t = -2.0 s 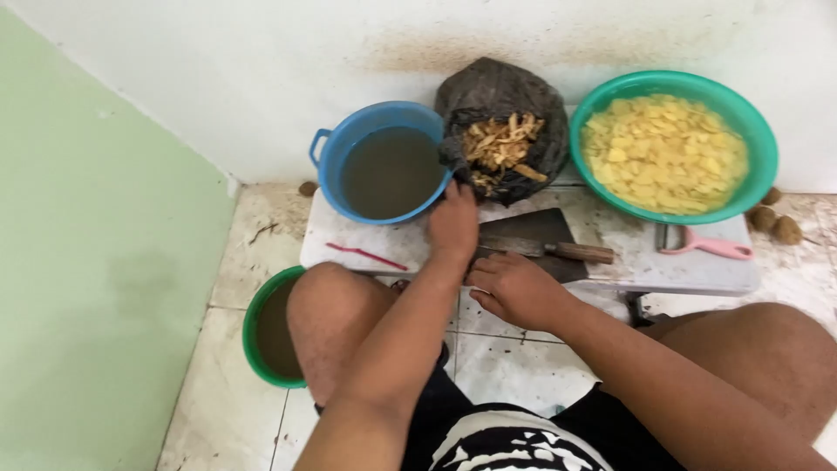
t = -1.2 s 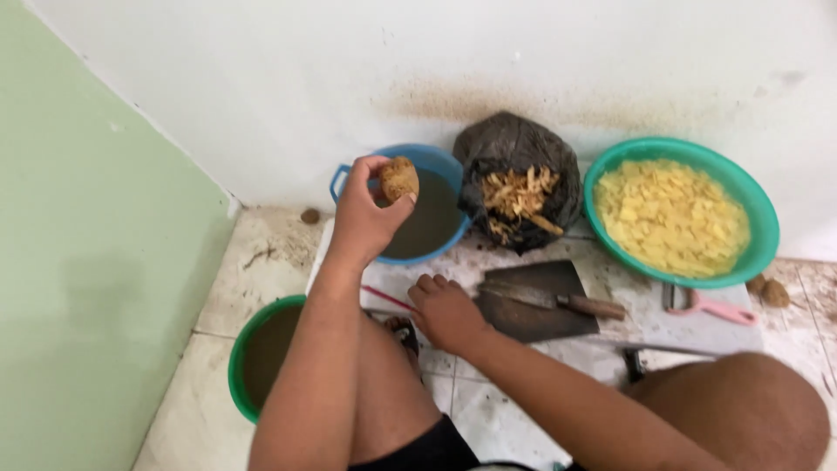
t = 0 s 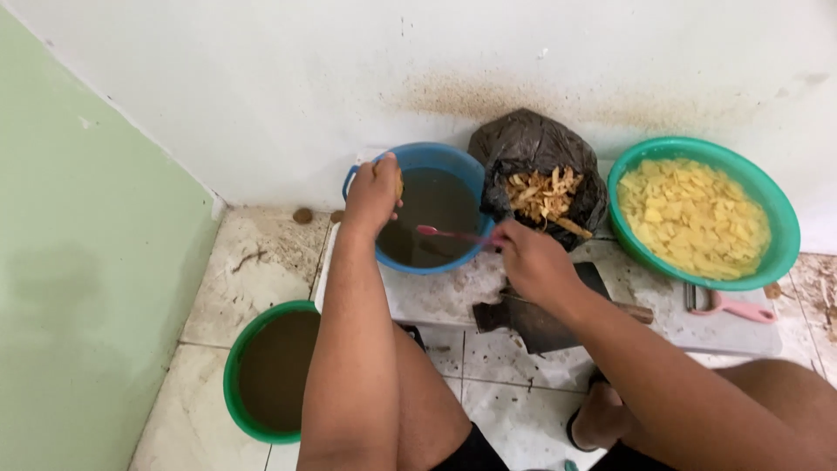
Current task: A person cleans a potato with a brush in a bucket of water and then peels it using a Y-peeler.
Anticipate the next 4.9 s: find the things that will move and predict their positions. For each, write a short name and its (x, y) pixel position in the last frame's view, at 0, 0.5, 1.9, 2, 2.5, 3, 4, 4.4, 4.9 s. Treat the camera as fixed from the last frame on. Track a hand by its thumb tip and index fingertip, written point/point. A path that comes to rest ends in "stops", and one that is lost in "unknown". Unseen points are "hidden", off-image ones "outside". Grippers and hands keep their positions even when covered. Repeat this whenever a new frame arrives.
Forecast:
yellow-brown potato: (398, 186) (379, 168) (421, 187) (416, 185) (420, 187) (414, 187) (420, 182) stops
pink toothbrush: (464, 237) (448, 225) (471, 185) (471, 184) (464, 190) (460, 189) (462, 151) (442, 144) (437, 159)
left hand: (394, 154)/(393, 173) (407, 159)/(385, 167) (400, 166)/(428, 167) (392, 163)/(421, 166) (391, 169)/(418, 174) (386, 168)/(406, 171) (401, 152)/(430, 165) stops
right hand: (507, 247)/(492, 239) (473, 230)/(480, 238) (488, 228)/(478, 191) (492, 229)/(478, 195) (483, 241)/(473, 204) (478, 235)/(466, 200) (473, 142)/(500, 174) (455, 129)/(482, 147) (446, 140)/(477, 157)

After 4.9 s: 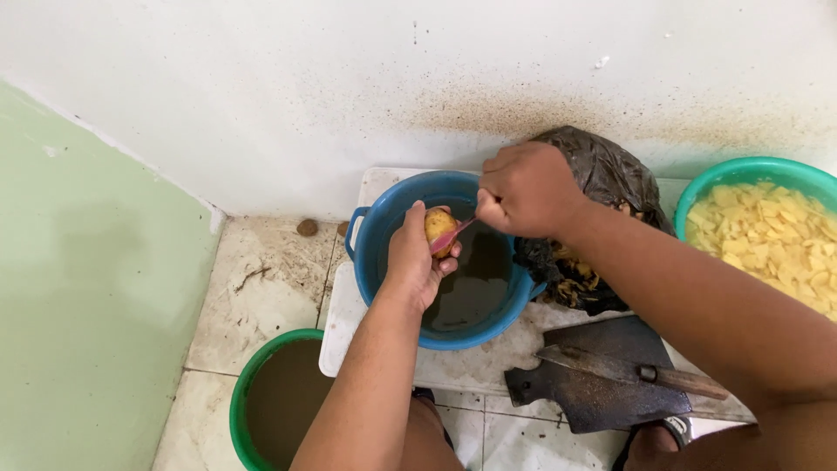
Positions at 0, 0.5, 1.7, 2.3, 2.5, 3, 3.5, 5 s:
yellow-brown potato: (441, 232) (416, 222) (428, 229) (422, 219) (424, 223) (437, 226) (418, 214) (439, 225)
pink toothbrush: (466, 224) (459, 267) (459, 198) (453, 209) (449, 209) (454, 194) (466, 259) (470, 186)
left hand: (420, 202)/(447, 212) (402, 197)/(421, 204) (388, 191)/(444, 206) (391, 192)/(434, 202) (395, 194)/(436, 205) (396, 193)/(453, 207) (402, 190)/(421, 202) (423, 204)/(452, 222)
right hand: (474, 186)/(512, 205) (455, 245)/(491, 251) (472, 163)/(504, 188) (461, 174)/(493, 191) (458, 174)/(488, 190) (467, 162)/(497, 182) (475, 234)/(504, 248) (479, 160)/(508, 178)

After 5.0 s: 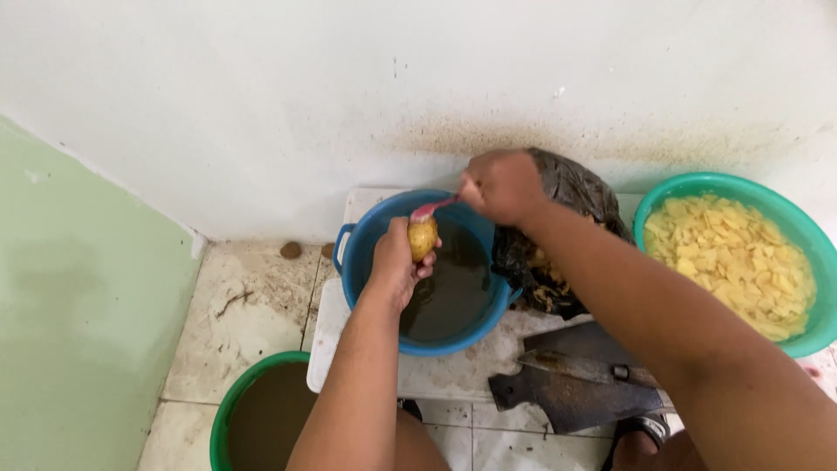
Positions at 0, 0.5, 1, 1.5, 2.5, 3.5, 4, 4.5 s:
yellow-brown potato: (422, 237) (418, 235) (420, 239) (415, 240) (397, 225) (423, 235) stops
pink toothbrush: (450, 200) (449, 205) (448, 203) (444, 208) (448, 228) (450, 205) stops
left hand: (407, 217)/(435, 234) (403, 216)/(430, 227) (408, 217)/(431, 230) (405, 215)/(429, 224) (376, 212)/(404, 217) (408, 210)/(431, 216) (396, 206)/(432, 220) (386, 198)/(436, 219)
right hand: (458, 176)/(485, 192) (461, 180)/(488, 195) (457, 176)/(487, 193) (454, 183)/(477, 197) (466, 196)/(495, 219) (463, 177)/(493, 192) (466, 176)/(495, 191) (462, 181)/(495, 197)

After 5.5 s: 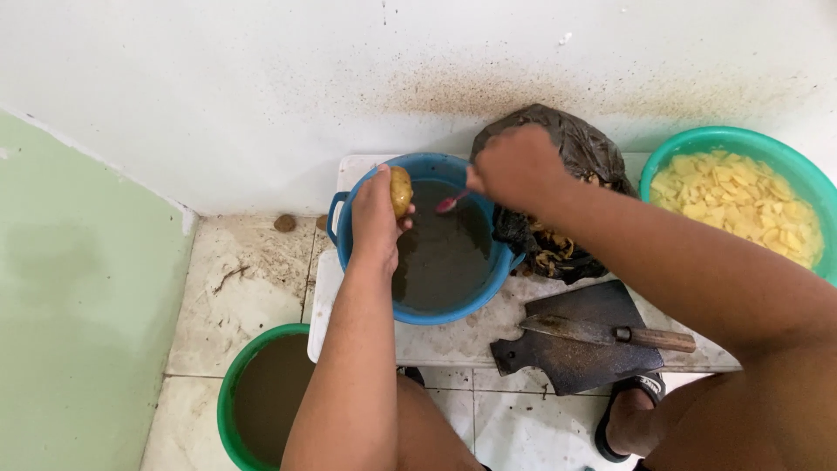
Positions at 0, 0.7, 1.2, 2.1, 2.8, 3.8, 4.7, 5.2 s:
yellow-brown potato: (400, 191) (402, 196) (406, 195) (412, 196) (408, 195) (386, 183) (404, 194) (422, 201)
pink toothbrush: (462, 195) (436, 180) (443, 191) (447, 163) (447, 187) (443, 195) (453, 189) (457, 177)
left hand: (384, 164)/(400, 178) (382, 176)/(403, 186) (386, 177)/(406, 186) (368, 157)/(421, 163) (368, 156)/(414, 163) (363, 164)/(378, 152) (376, 166)/(420, 175) (398, 165)/(445, 186)
right hand: (479, 170)/(511, 181) (449, 148)/(478, 161) (451, 160)/(484, 164) (462, 130)/(494, 148) (458, 157)/(491, 166) (452, 177)/(486, 196) (468, 157)/(504, 172) (471, 141)/(502, 157)

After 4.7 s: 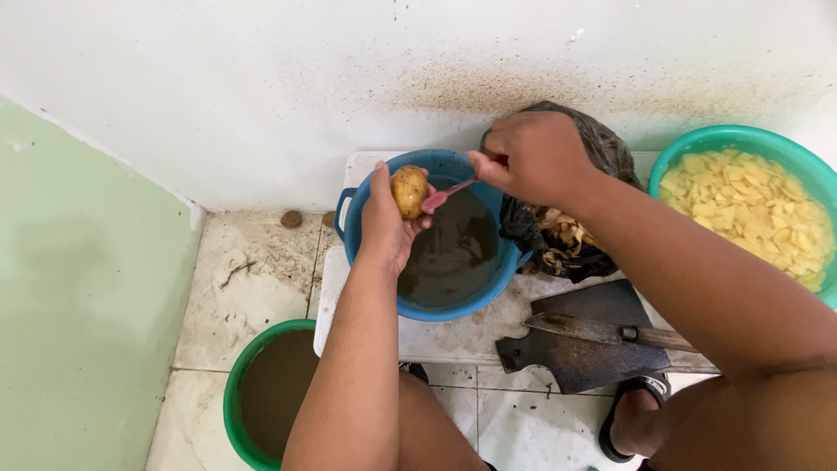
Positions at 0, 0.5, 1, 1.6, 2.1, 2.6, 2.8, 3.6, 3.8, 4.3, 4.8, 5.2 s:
yellow-brown potato: (409, 191) (427, 198) (434, 207) (442, 209) (440, 208) (440, 206) (440, 201) (422, 191) stops
left hand: (381, 163)/(425, 172) (403, 162)/(450, 183) (406, 164)/(458, 193) (413, 163)/(467, 195) (409, 162)/(464, 193) (404, 161)/(460, 191) (424, 182)/(453, 191) (405, 182)/(441, 184) (404, 184)/(439, 185) (403, 185)/(437, 189) (405, 183)/(434, 194) (408, 180)/(438, 190)
right hand: (474, 154)/(509, 170) (476, 138)/(508, 154) (459, 155)/(493, 165) (473, 149)/(502, 160) (469, 148)/(499, 172) (460, 157)/(500, 162) (471, 146)/(499, 160) (471, 148)/(503, 149) (463, 141)/(497, 139) (460, 145)/(492, 147) stops

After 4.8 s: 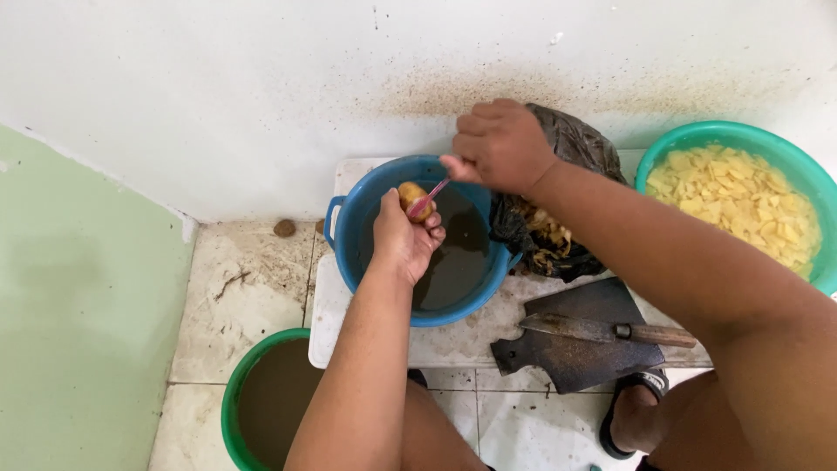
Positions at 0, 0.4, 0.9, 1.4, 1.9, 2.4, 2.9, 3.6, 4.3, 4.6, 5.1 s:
yellow-brown potato: (415, 201) (416, 198) (417, 195) (431, 195) (421, 192) (406, 188) (393, 195) (433, 205) (436, 213) (439, 215) (441, 207)
pink toothbrush: (438, 187) (445, 182) (430, 192) (453, 178) (462, 178) (461, 185) (452, 204) (447, 196) (460, 179) (463, 181) (454, 209)
left hand: (394, 189)/(424, 198) (398, 186)/(428, 194) (398, 180)/(435, 188) (413, 183)/(444, 192) (402, 181)/(431, 193) (389, 165)/(404, 181) (363, 166)/(395, 178) (413, 171)/(444, 197) (423, 177)/(448, 202) stops
right hand: (443, 155)/(478, 156) (446, 149)/(483, 153) (432, 157)/(465, 169) (461, 146)/(491, 153) (467, 143)/(501, 147) (467, 156)/(502, 158) (447, 175)/(485, 173) (458, 149)/(484, 160) (468, 139)/(494, 147) (476, 142)/(498, 151) (456, 175)/(485, 179)

